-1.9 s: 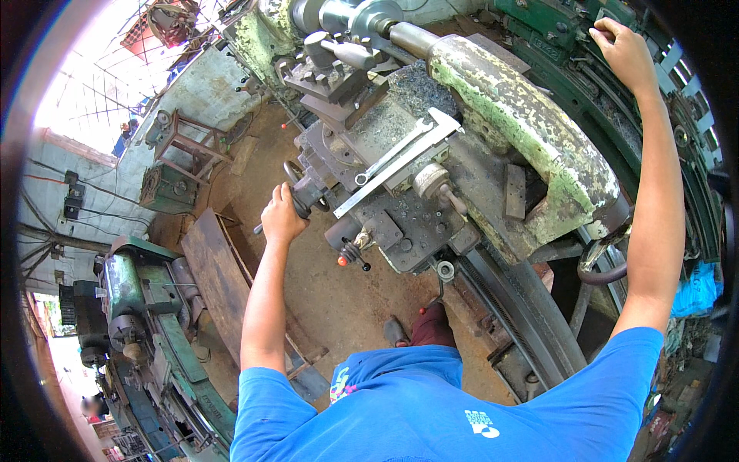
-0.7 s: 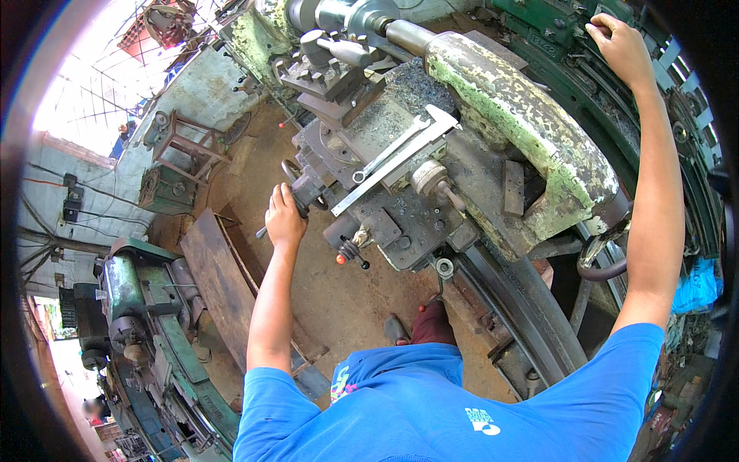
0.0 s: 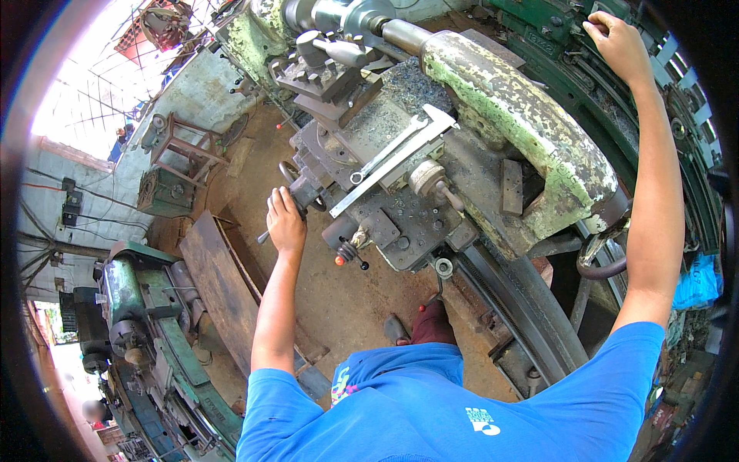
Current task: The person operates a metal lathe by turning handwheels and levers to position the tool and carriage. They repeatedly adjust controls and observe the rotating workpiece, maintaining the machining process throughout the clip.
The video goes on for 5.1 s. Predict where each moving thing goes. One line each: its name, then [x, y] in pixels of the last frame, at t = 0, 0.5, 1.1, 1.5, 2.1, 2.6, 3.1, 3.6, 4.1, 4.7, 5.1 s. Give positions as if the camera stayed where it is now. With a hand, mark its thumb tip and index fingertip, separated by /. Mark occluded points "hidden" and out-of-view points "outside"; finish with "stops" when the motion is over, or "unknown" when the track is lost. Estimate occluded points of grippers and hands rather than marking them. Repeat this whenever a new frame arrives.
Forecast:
left hand: [293, 211]/[280, 188] [301, 223]/[278, 190] [300, 224]/[284, 193] [300, 223]/[282, 196] [299, 223]/[279, 190] [299, 223]/[277, 187] [300, 222]/[278, 186] [301, 221]/[278, 187] [302, 219]/[279, 187] stops

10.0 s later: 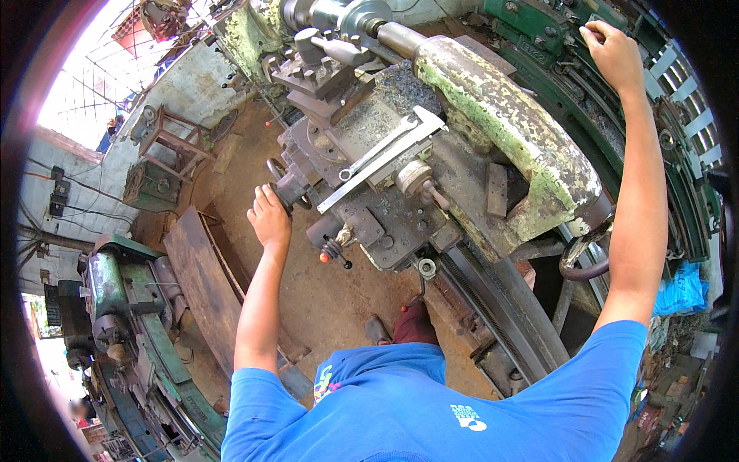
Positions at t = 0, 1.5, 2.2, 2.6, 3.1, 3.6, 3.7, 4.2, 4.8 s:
left hand: [277, 208]/[263, 186] [289, 220]/[272, 187] [285, 221]/[268, 181] [284, 218]/[265, 181] [285, 218]/[264, 181] [285, 215]/[264, 182] [285, 215]/[264, 181] stops
right hand: [585, 29]/[589, 26] [609, 27]/[608, 19] [596, 18]/[598, 12] [599, 19]/[600, 14] [597, 16]/[598, 11] [601, 14]/[604, 18] [602, 16]/[604, 20] [600, 15]/[603, 17] [597, 18]/[599, 13]

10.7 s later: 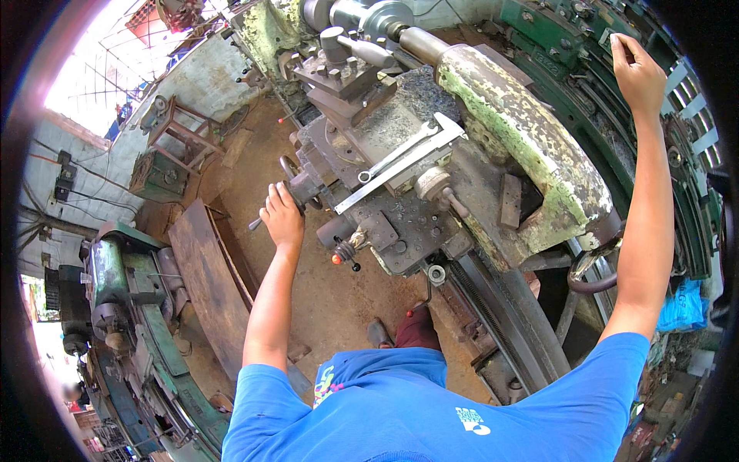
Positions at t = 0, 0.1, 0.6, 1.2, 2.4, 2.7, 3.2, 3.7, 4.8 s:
left hand: [289, 204]/[278, 184] [288, 203]/[279, 185] [296, 214]/[278, 185] [292, 219]/[276, 178] [299, 214]/[280, 177] [299, 212]/[281, 177] stops

